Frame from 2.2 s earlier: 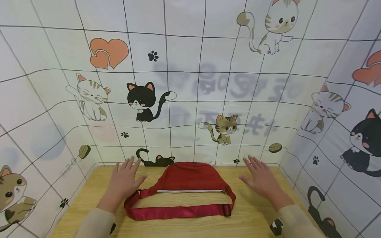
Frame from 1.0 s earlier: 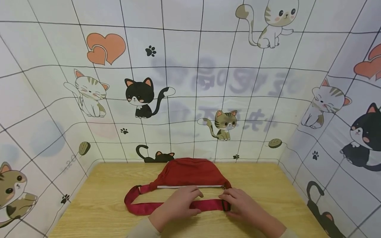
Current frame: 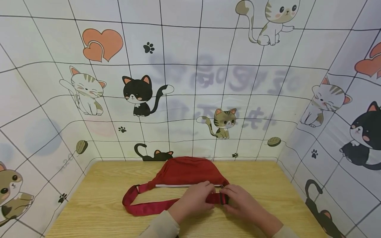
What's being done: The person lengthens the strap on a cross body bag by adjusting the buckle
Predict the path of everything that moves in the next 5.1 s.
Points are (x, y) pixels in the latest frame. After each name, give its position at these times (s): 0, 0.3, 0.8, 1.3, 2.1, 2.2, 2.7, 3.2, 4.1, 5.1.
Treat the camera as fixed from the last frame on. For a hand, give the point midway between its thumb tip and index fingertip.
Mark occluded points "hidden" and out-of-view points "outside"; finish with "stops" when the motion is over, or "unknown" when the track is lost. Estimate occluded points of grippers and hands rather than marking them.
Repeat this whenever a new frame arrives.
left hand: (216, 202) (216, 199) (216, 193) (216, 192) (211, 195) (210, 195) (215, 194) (209, 195) (216, 195) (215, 196)

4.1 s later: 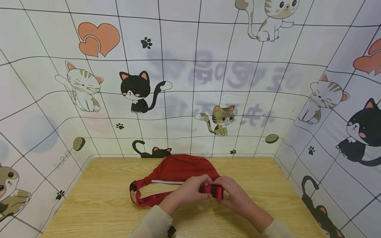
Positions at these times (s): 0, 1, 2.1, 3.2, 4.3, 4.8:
right hand: (216, 192) (216, 193) (217, 192) (212, 192) (226, 191) (217, 192)

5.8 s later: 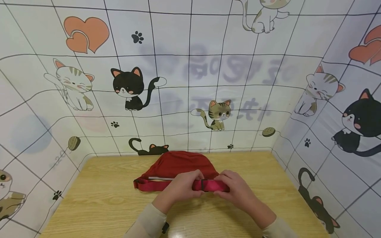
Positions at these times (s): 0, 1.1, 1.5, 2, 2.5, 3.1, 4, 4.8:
left hand: (205, 187) (201, 188) (201, 188) (198, 188) (198, 188) (197, 187) (193, 187) (193, 187)

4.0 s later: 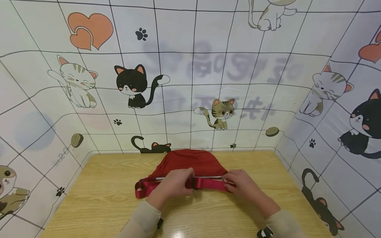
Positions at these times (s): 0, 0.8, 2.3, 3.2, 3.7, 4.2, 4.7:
right hand: (226, 183) (221, 182) (219, 182) (202, 184) (202, 183) (200, 185) (204, 183)

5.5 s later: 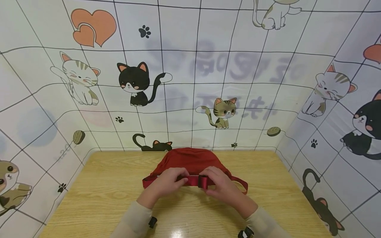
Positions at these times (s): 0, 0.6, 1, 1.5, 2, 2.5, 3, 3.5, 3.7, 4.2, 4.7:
left hand: (191, 181) (197, 182) (196, 182) (188, 180) (194, 181) (198, 184) stops

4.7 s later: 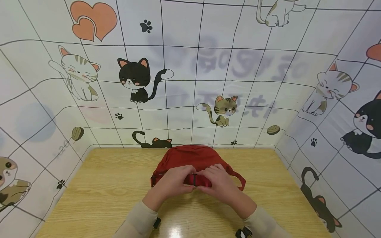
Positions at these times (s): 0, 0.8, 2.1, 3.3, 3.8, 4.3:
left hand: (198, 182) (194, 181) (192, 181) (192, 181) (189, 181) (189, 181)
right hand: (200, 182) (208, 182) (209, 182) (226, 180) (233, 182) (221, 179)

